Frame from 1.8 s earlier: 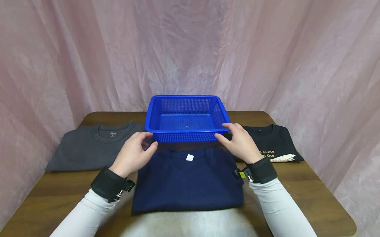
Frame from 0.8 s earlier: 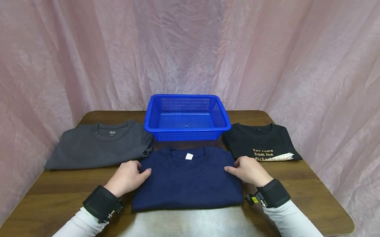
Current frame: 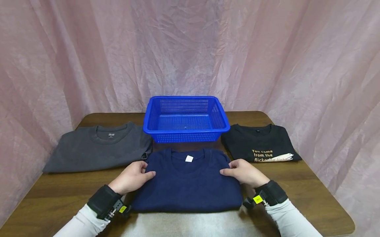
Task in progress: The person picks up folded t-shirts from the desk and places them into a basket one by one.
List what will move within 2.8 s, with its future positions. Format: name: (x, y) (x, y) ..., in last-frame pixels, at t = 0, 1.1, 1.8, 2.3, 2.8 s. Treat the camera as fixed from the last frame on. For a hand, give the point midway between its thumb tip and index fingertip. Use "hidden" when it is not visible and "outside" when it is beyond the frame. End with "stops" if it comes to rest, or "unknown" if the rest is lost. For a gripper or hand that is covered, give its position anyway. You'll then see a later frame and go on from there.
navy folded t-shirt: (188, 181) (189, 177) (190, 171) (190, 165) (190, 156)
left hand: (149, 174) (147, 164) (147, 158) (145, 151) (145, 144)
right hand: (225, 173) (225, 170) (229, 162) (230, 156) (231, 148)

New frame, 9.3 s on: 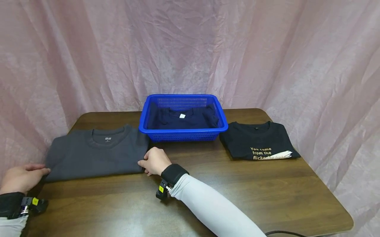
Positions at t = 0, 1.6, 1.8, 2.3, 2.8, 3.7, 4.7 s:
gray folded t-shirt: (97, 155) (94, 179) (94, 179) (93, 178) (92, 179) (87, 163) (129, 145)
left hand: (41, 168) (38, 179) (43, 178) unknown
right hand: (140, 163) (146, 166) (144, 168) (138, 166) (141, 163) (143, 153) (180, 135)

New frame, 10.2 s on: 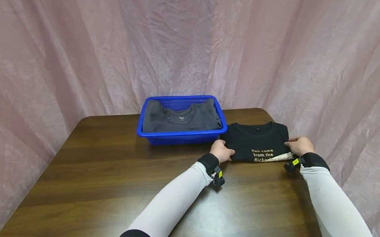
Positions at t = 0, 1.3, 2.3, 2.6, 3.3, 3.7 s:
black printed folded t-shirt: (258, 142) (261, 157) (261, 156) (263, 155) (277, 145) hidden
left hand: (228, 146) (228, 162) (229, 152) (230, 150) (240, 139) unknown
right hand: (286, 142) (292, 158) (288, 152) (286, 148) (301, 136) unknown

